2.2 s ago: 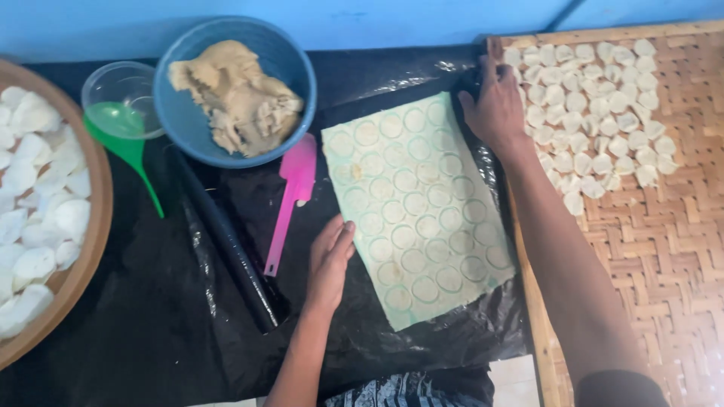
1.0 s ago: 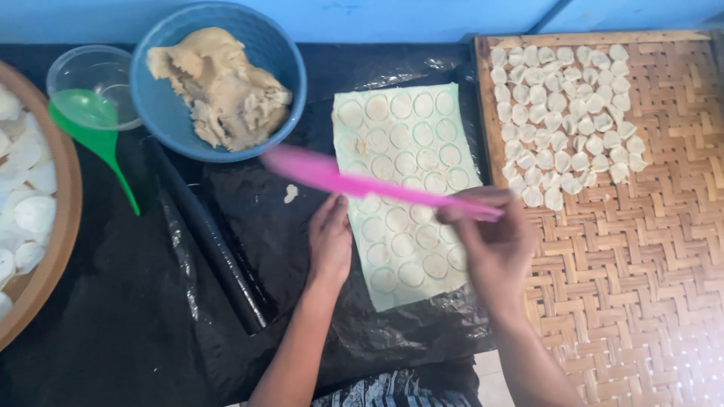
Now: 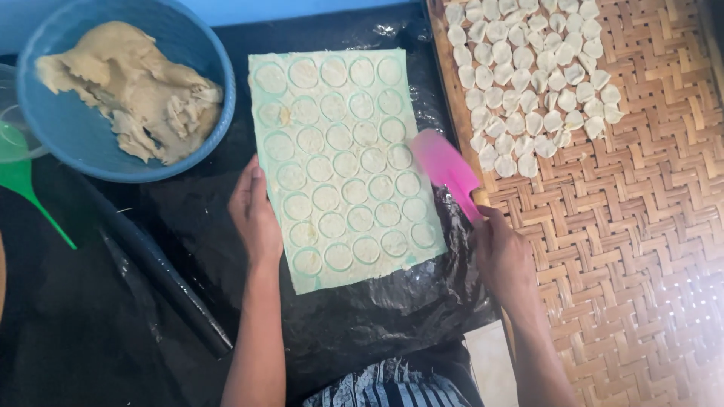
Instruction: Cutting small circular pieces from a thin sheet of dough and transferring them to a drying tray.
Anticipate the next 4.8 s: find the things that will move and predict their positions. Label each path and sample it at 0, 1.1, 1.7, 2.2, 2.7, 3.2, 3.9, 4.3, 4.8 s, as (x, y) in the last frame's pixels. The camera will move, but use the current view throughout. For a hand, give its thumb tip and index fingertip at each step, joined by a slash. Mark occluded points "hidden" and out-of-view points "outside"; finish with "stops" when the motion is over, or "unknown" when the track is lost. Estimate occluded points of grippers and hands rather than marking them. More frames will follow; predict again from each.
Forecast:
pink plastic spatula: (455, 181) (452, 210) (449, 211) (500, 202) (561, 209) (579, 214) (587, 205) (508, 212) (490, 221)
green circle mold covered with dough: (343, 167) (346, 167) (346, 167) (354, 164) (359, 163) (362, 162) (369, 158) (395, 167) (401, 162)
small round dough piece: (408, 184) (403, 186) (401, 186) (468, 162) (537, 165) (543, 167) stops
small pale dough piece: (381, 188) (381, 190) (382, 189) (392, 187) (398, 187) (400, 187) (409, 195) (427, 194) (434, 191)
small round dough piece: (400, 157) (402, 159) (402, 159) (413, 157) (417, 157) (420, 156) (433, 164) (452, 166) (461, 163)
small round dough piece: (355, 191) (355, 193) (356, 192) (365, 190) (372, 192) (374, 190) (380, 199) (400, 194) (407, 190)
left hand: (258, 169)/(267, 148) (256, 171)/(267, 145) (256, 172)/(267, 146) (262, 176)/(276, 144) (275, 183)/(284, 150) (281, 179)/(292, 148) (284, 175)/(292, 153) (305, 161)/(321, 143) (298, 157)/(325, 139)
right hand: (479, 221)/(479, 211) (479, 243)/(478, 227) (477, 246)/(475, 230) (518, 249)/(512, 235) (560, 252)/(566, 241) (577, 254)/(590, 231) (574, 256)/(594, 232) (519, 256)/(526, 234) (510, 268)/(514, 244)

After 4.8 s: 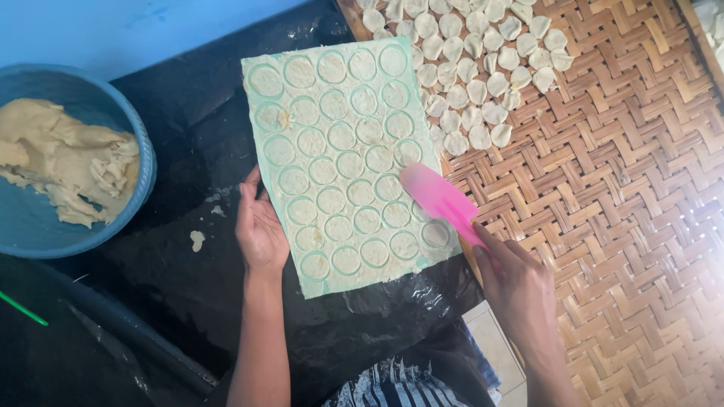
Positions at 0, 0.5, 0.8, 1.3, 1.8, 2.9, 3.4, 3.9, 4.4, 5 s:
pink plastic spatula: (449, 206) (448, 211) (456, 206) (441, 205) (475, 205) (438, 198) (469, 184) (333, 190) (359, 156) (419, 137)
small pale dough piece: (388, 187) (387, 186) (386, 185) (386, 188) (387, 186) (386, 186) (376, 196) (377, 194) (378, 193) (384, 187)
right hand: (476, 250)/(476, 224) (476, 256)/(476, 231) (483, 251)/(482, 226) (472, 250)/(470, 225) (496, 250)/(497, 228) (475, 231)/(471, 210) (463, 241)/(484, 224) (371, 217)/(384, 209) (380, 196)/(394, 189) (439, 182)/(446, 171)

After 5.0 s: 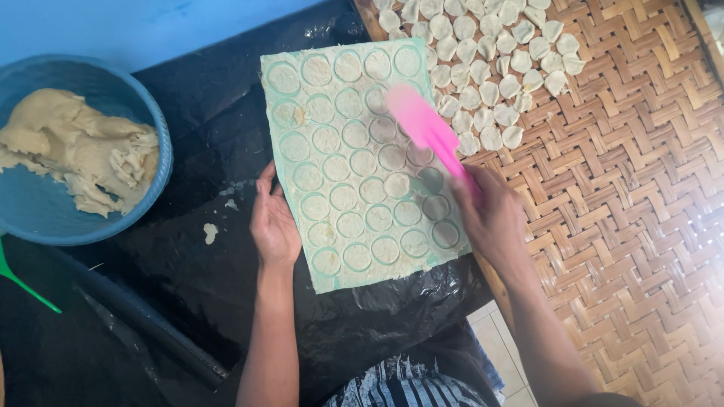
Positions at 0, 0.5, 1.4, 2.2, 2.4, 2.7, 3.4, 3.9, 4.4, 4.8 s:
pink plastic spatula: (434, 136) (469, 202) (442, 202) (439, 207) (455, 202) (438, 210) (435, 216) (437, 200) (435, 210) (442, 207)
right hand: (453, 180)/(460, 170) (498, 236)/(504, 223) (474, 232)/(476, 230) (469, 237)/(468, 236) (478, 234)/(486, 225) (469, 251)/(473, 237) (463, 258)/(472, 252) (496, 239)/(467, 206) (500, 241)/(466, 210) (511, 231)/(478, 209)

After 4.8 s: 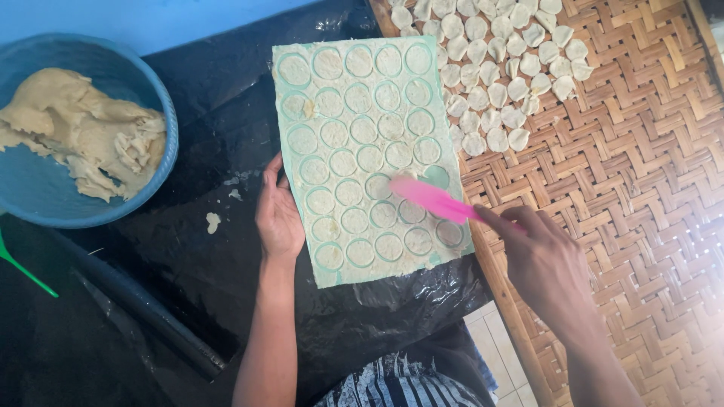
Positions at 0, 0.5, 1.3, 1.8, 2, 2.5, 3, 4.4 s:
pink plastic spatula: (443, 206) (460, 171) (457, 176) (451, 178) (460, 175) (448, 179) (492, 146) (437, 137)
small pale dough piece: (404, 180) (404, 181) (404, 183) (403, 184) (405, 184) (404, 185) (406, 190) (429, 170)
right hand: (511, 232)/(479, 209) (510, 186)/(494, 166) (518, 174)/(488, 157) (521, 166)/(475, 155) (527, 164)/(484, 153) (517, 170)/(472, 157) (505, 197)/(518, 172) (447, 177)/(458, 172)

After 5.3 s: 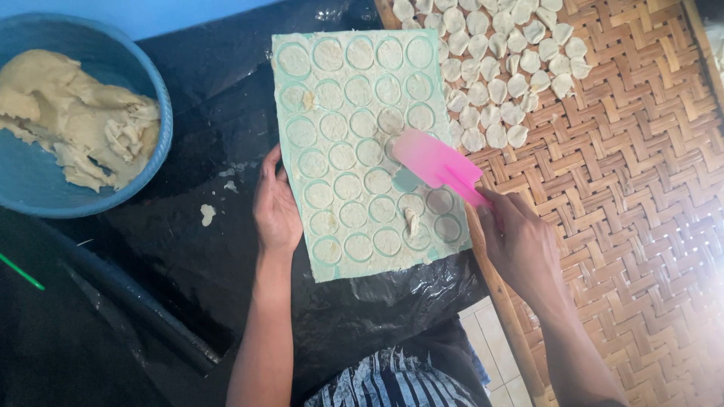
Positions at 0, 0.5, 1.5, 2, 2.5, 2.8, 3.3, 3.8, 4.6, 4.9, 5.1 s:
pink plastic spatula: (449, 171) (494, 169) (472, 172) (468, 173) (465, 173) (481, 172) (558, 156) (567, 163) (461, 197) (446, 197) (443, 198)
small round dough piece: hidden (429, 145) (427, 145) (426, 145) (436, 137) (454, 131) (547, 116) (532, 122) stops
right hand: (482, 207)/(481, 190) (513, 209)/(515, 195) (500, 205)/(496, 198) (495, 207)/(490, 202) (493, 210)/(481, 205) (504, 209)/(490, 204) (565, 199)/(564, 193) (568, 197)/(576, 190) (487, 233)/(493, 213) (470, 233)/(471, 213) (469, 230)/(469, 212)

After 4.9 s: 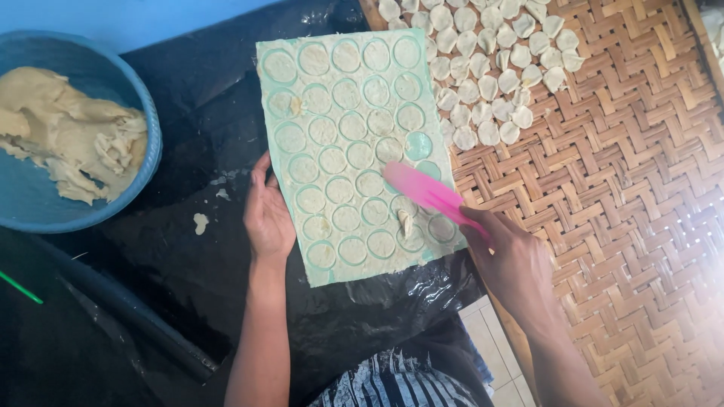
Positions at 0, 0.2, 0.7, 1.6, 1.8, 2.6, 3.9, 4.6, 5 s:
pink plastic spatula: (437, 197) (434, 197) (440, 198) (433, 212) (438, 215) (430, 190) (420, 197) (558, 135) (583, 127)
small round dough piece: (369, 183) (370, 183) (369, 184) (370, 184) (369, 184) (368, 185) (368, 182) (534, 92) (537, 92)
right hand: (462, 232)/(463, 212) (461, 229)/(461, 211) (469, 230)/(471, 210) (476, 232)/(462, 215) (492, 229)/(468, 215) (457, 215)/(458, 197) (456, 226)/(447, 220) (561, 171)/(567, 163) (584, 170)/(594, 156)

